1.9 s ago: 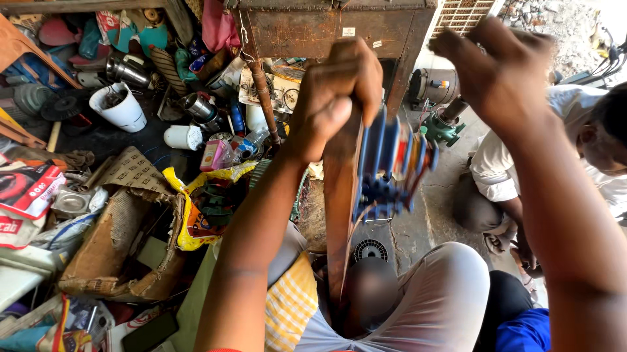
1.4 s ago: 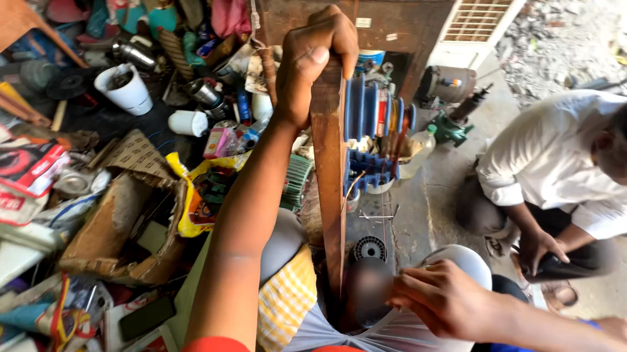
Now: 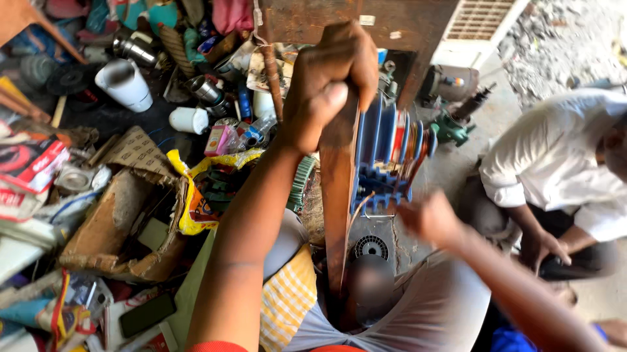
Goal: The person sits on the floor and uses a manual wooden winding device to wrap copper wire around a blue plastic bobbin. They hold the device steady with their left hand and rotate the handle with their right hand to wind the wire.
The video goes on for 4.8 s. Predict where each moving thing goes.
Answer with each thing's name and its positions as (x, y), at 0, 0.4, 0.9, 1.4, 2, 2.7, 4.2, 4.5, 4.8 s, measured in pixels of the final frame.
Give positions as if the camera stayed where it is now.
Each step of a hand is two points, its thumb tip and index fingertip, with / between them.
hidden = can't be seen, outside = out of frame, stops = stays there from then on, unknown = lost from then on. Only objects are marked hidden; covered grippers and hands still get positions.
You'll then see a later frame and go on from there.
wooden winding frame with blue stepped bobbins: (339, 161) (352, 158) (332, 159) (357, 165) (328, 152) (343, 160) (384, 176) (356, 176) (348, 163)
copper wire: (411, 156) (421, 150) (406, 153) (427, 162) (394, 142) (413, 160) (435, 186) (416, 180) (416, 152)
left hand: (345, 91)/(356, 101) (363, 78)/(370, 88) (331, 84)/(347, 95) (367, 90)/(374, 101) (319, 69)/(337, 84) (340, 88)/(357, 101) (392, 125)/(390, 139) (358, 116)/(364, 133) (349, 85)/(361, 100)
right hand: (406, 212)/(394, 204) (449, 180)/(440, 168) (400, 240)/(394, 235) (450, 129)/(447, 118) (406, 282)/(391, 276) (398, 207)/(389, 198) (489, 105)/(469, 95) (402, 204)/(399, 195) (448, 302)/(441, 303)

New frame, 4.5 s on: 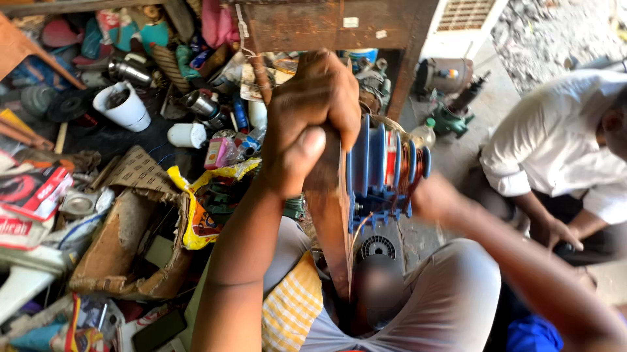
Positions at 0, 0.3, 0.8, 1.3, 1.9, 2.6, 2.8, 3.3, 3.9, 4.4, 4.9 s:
wooden winding frame with blue stepped bobbins: (329, 188) (327, 172) (330, 198) (314, 181) (316, 181) (339, 192) (334, 192) (337, 169) (318, 176) (344, 175) (323, 161)
copper wire: (409, 178) (400, 153) (411, 177) (392, 162) (397, 168) (417, 177) (417, 175) (400, 148) (387, 151) (416, 159) (396, 142)
left hand: (319, 130)/(338, 142) (316, 96)/(336, 107) (326, 148)/(342, 152) (300, 115)/(323, 123) (300, 118)/(322, 129) (343, 131)/(353, 135) (337, 133)/(348, 136) (328, 74)/(339, 86) (304, 96)/(320, 102) (346, 98)/(356, 109) (312, 82)/(326, 88)
right hand: (398, 203)/(394, 194) (443, 305)/(438, 305) (407, 173)/(395, 166) (437, 256)/(419, 254) (395, 204)/(393, 194) (438, 103)/(439, 103) (411, 138)/(413, 136) (437, 245)/(438, 243) (391, 245)/(386, 238) (438, 162)/(440, 157) (395, 228)/(387, 222)

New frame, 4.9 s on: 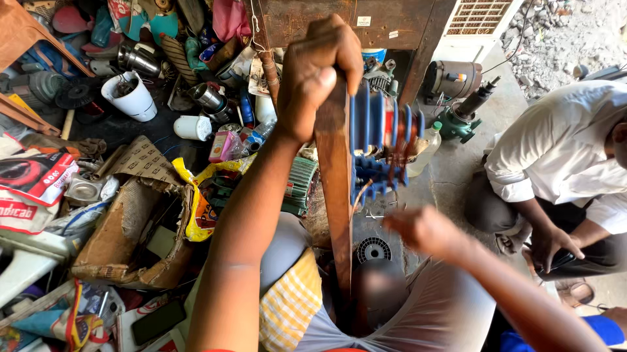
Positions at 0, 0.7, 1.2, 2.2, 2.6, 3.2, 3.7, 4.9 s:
wooden winding frame with blue stepped bobbins: (335, 159) (354, 203) (342, 159) (349, 163) (373, 195) (347, 158) (372, 195) (363, 197)
copper wire: (404, 144) (431, 191) (406, 140) (412, 146) (437, 178) (408, 142) (436, 186) (428, 182)
left hand: (330, 80)/(341, 87) (366, 145)/(373, 149) (342, 68)/(354, 81) (347, 72)/(358, 86) (391, 134)/(384, 133) (343, 68)/(352, 79) (387, 144)/(387, 146) (369, 136)/(376, 139)
right hand: (399, 230)/(391, 224) (435, 139)/(419, 132) (448, 307)/(445, 310) (436, 258)/(423, 244) (445, 106)/(438, 96) (429, 249)/(419, 249) (457, 101)/(440, 92) (431, 126)/(420, 112)

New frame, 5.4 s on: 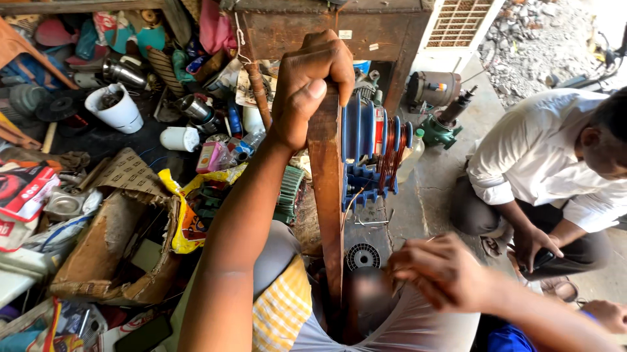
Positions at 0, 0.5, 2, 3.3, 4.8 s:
wooden winding frame with blue stepped bobbins: (327, 168) (331, 195) (329, 175) (315, 200) (333, 176)
copper wire: (392, 154) (405, 187) (399, 158) (403, 191) (397, 161)
left hand: (318, 85)/(334, 99) (328, 139)/(343, 145) (328, 94)/(340, 106) (308, 156)/(327, 157) (329, 99)/(339, 110)
right hand: (404, 270)/(395, 262) (395, 168)/(393, 156) (425, 186)/(421, 177) (402, 138)/(399, 135) (433, 272)/(424, 271)

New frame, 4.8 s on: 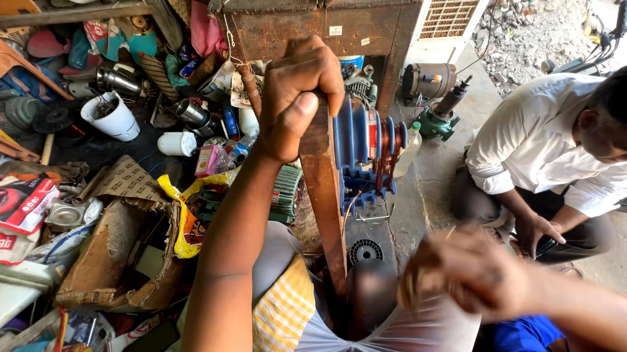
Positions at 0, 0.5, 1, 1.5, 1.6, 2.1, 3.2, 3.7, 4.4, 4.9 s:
wooden winding frame with blue stepped bobbins: (321, 176) (311, 203) (318, 181) (306, 193) (303, 184) (314, 184) (323, 197) (310, 174) (315, 208) (316, 184)
copper wire: (388, 156) (394, 187) (382, 156) (390, 174) (380, 159) (385, 167) (400, 178) (379, 145) (401, 183) (385, 161)
left hand: (310, 99)/(324, 109) (302, 152)/(318, 158) (304, 93)/(318, 106) (296, 129)/(316, 136) (287, 107)/(306, 116) (302, 116)/(319, 124) (320, 132)/(331, 138) (291, 89)/(309, 98) (309, 153)/(324, 157) (306, 100)/(320, 112)
right hand: (430, 267)/(420, 267) (389, 189)/(379, 170) (412, 235)/(416, 229) (385, 200)/(383, 195) (381, 237)/(376, 233) (421, 146)/(410, 134) (424, 107)/(409, 91) (387, 285)/(380, 279) (396, 165)/(391, 161) (442, 270)/(430, 264)

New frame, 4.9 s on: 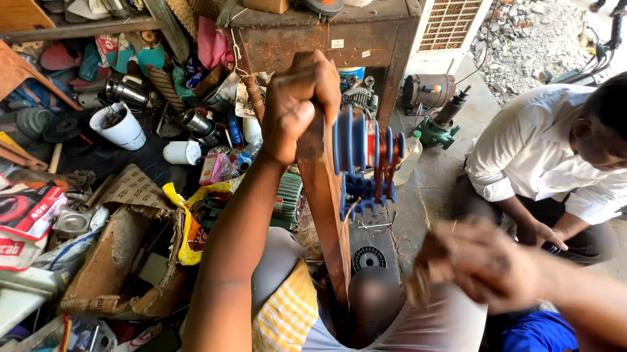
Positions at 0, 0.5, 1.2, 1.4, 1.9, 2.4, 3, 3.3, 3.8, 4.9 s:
wooden winding frame with blue stepped bobbins: (319, 184) (315, 197) (333, 200) (322, 195) (319, 190) (328, 191) (319, 192) (311, 194) (307, 189) (309, 181)
copper wire: (385, 164) (392, 184) (405, 188) (397, 182) (391, 172) (397, 174) (392, 176) (385, 176) (376, 170) (370, 156)
left hand: (311, 105)/(324, 116) (310, 141)/(324, 149) (331, 147)/(339, 154) (317, 137)/(329, 144) (306, 117)/(324, 127) (323, 121)/(336, 130) (317, 129)/(329, 136) (302, 130)/(317, 135) (291, 111)/(312, 125) (287, 99)/(305, 109)
right hand: (441, 270)/(430, 264) (392, 203)/(386, 193) (412, 117)/(400, 108) (400, 183)/(388, 170) (381, 235)/(380, 229) (427, 252)/(420, 241) (393, 157)/(388, 136) (386, 203)/(381, 198) (399, 274)/(400, 274) (412, 263)/(402, 259)

